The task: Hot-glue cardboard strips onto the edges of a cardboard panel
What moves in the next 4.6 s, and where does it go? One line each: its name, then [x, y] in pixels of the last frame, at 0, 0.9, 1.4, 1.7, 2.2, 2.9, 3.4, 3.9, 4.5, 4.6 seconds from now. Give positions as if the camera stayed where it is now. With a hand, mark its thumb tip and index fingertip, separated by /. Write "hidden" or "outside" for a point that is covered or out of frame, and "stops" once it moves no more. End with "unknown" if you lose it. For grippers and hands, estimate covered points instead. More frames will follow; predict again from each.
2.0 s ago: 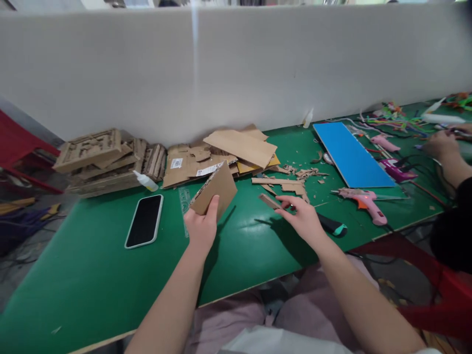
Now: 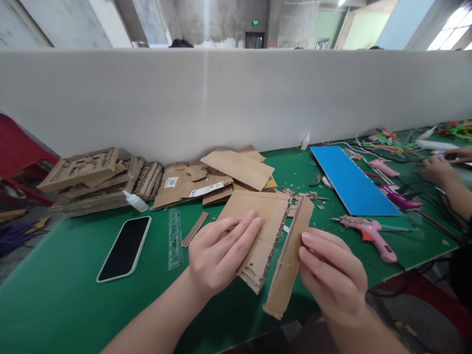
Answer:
wide cardboard strip: hidden [283, 252] [284, 249] [284, 246] [284, 243] [284, 242] [283, 238] [281, 243] [291, 251] [290, 253]
left hand: [244, 243]/[258, 222] [245, 243]/[259, 222] [244, 241]/[260, 222] [247, 240]/[260, 223] [245, 239]/[259, 222] [250, 247]/[261, 223] [251, 248]/[260, 223] [242, 243]/[255, 224] [251, 249]/[267, 230] [251, 249]/[267, 229]

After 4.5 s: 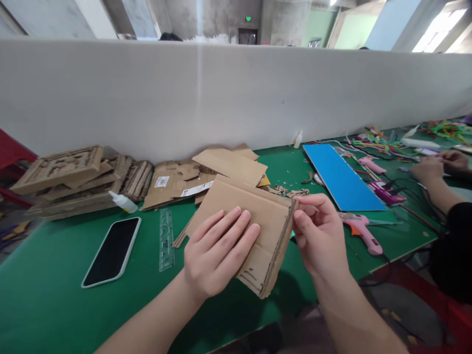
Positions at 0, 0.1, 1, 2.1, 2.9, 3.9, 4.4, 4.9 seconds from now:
rectangular cardboard panel: [243, 226] [242, 227] [229, 210] [229, 212] [233, 216] [239, 228] [234, 217] [232, 216]
wide cardboard strip: [280, 249] [279, 250] [267, 221] [265, 224] [268, 234] [275, 260] [269, 236] [267, 231]
left hand: [241, 248]/[257, 228] [241, 248]/[257, 228] [237, 230]/[250, 213] [239, 233]/[252, 215] [240, 239]/[255, 222] [243, 257]/[259, 243] [243, 242]/[257, 224] [242, 238]/[256, 221]
right hand: [292, 211]/[298, 204] [293, 211]/[298, 204] [266, 216]/[269, 223] [263, 222]/[266, 228] [271, 224]/[268, 235] [287, 237]/[291, 244] [270, 229]/[269, 237] [263, 236]/[270, 243]

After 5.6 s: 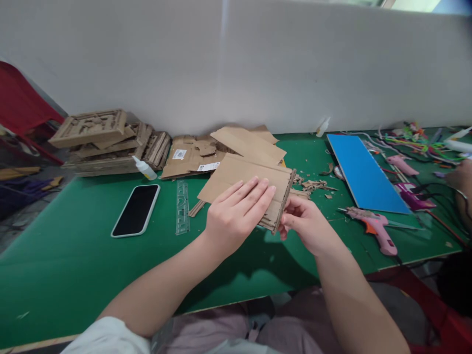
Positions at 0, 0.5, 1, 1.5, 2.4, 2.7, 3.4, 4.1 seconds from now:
rectangular cardboard panel: [247, 189] [248, 188] [259, 196] [263, 203] [259, 231] [251, 240] stops
wide cardboard strip: [285, 202] [287, 203] [298, 221] [303, 231] [265, 194] [252, 206] [247, 211] [249, 213]
left hand: [264, 207]/[275, 191] [263, 209]/[277, 192] [270, 222]/[286, 206] [272, 229]/[290, 214] [261, 208]/[260, 203] [252, 218]/[251, 215] [269, 276]/[263, 233] [266, 282]/[260, 229]
right hand: [275, 218]/[276, 216] [279, 219]/[277, 216] [312, 198]/[292, 200] [320, 206]/[312, 216] [333, 186]/[320, 192] [268, 212]/[264, 205] [251, 213]/[249, 212] [250, 214]/[249, 216]

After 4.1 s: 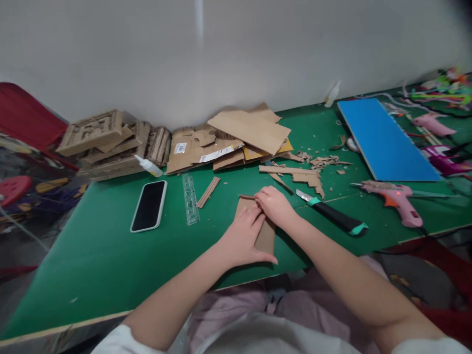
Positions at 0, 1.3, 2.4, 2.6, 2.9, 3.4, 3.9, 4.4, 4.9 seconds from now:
left hand: [277, 262]/[267, 213] [265, 219]/[260, 203] [269, 224]/[259, 204] [277, 239]/[259, 206] stops
right hand: [256, 199]/[255, 201] [275, 204]/[268, 198] [280, 198]/[271, 194] [258, 197]/[257, 193] [256, 198]/[257, 200] [261, 200]/[259, 202] [265, 193]/[262, 193] [265, 199]/[265, 201] [265, 200]/[264, 202]

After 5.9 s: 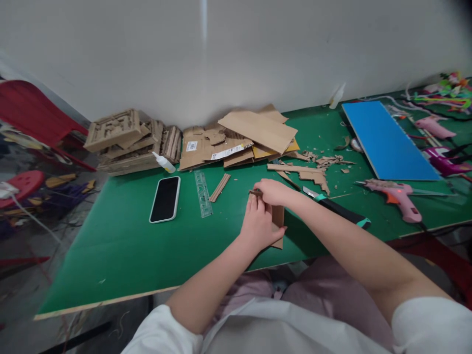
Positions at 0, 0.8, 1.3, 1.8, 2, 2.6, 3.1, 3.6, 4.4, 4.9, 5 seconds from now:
rectangular cardboard panel: [266, 219] [267, 220] [266, 219] [266, 221] [266, 220] [266, 219] [266, 220] [266, 220] [275, 222] [298, 250] [303, 259]
wide cardboard strip: [262, 193] [265, 194] [265, 192] [257, 193] [256, 194] [265, 193] [265, 193] [268, 194] [272, 179] [286, 189] [286, 193]
left hand: [284, 228]/[270, 199] [285, 228]/[269, 200] [284, 229]/[269, 200] [285, 229]/[269, 197] [286, 229]/[269, 197] [284, 228]/[269, 200] [284, 229]/[272, 200] [273, 217]/[263, 200] [260, 228]/[231, 206] [276, 255]/[233, 217] [279, 261]/[235, 219]
right hand: [262, 195]/[257, 195] [271, 195]/[270, 195] [273, 192]/[270, 195] [255, 191]/[256, 193] [256, 190]/[256, 192] [273, 193]/[272, 196] [277, 194]/[275, 197] [286, 194]/[282, 193] [306, 229]/[295, 214] [331, 255]/[311, 234] [336, 259]/[314, 237]

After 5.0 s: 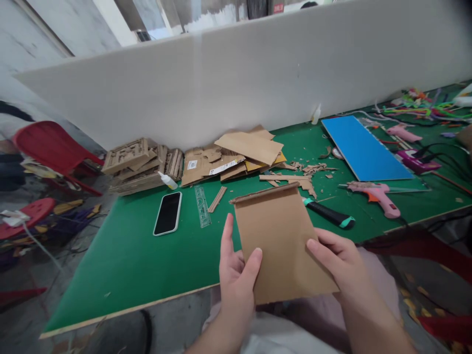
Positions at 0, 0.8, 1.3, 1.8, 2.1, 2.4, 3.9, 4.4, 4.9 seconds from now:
rectangular cardboard panel: [281, 246] [286, 264] [282, 237] [283, 233] [291, 250] [285, 252] [280, 247] [283, 241] [284, 227]
wide cardboard strip: [265, 194] [289, 297] [269, 272] [260, 266] [259, 268] [250, 264] hidden hidden [260, 214]
left hand: [259, 246]/[226, 220] [258, 257]/[264, 243] [234, 235]/[241, 223] [260, 251]/[240, 218] [267, 260]/[251, 217] [222, 219]/[238, 210] [232, 224]/[243, 214] [272, 237]/[260, 200] [261, 230]/[262, 230]
right hand: [305, 242]/[292, 229] [304, 252]/[293, 244] [315, 240]/[306, 234] [316, 242]/[312, 233] [318, 228]/[310, 211] [301, 241]/[297, 229] [293, 239]/[292, 228] [298, 235]/[295, 226] [338, 229]/[334, 222]

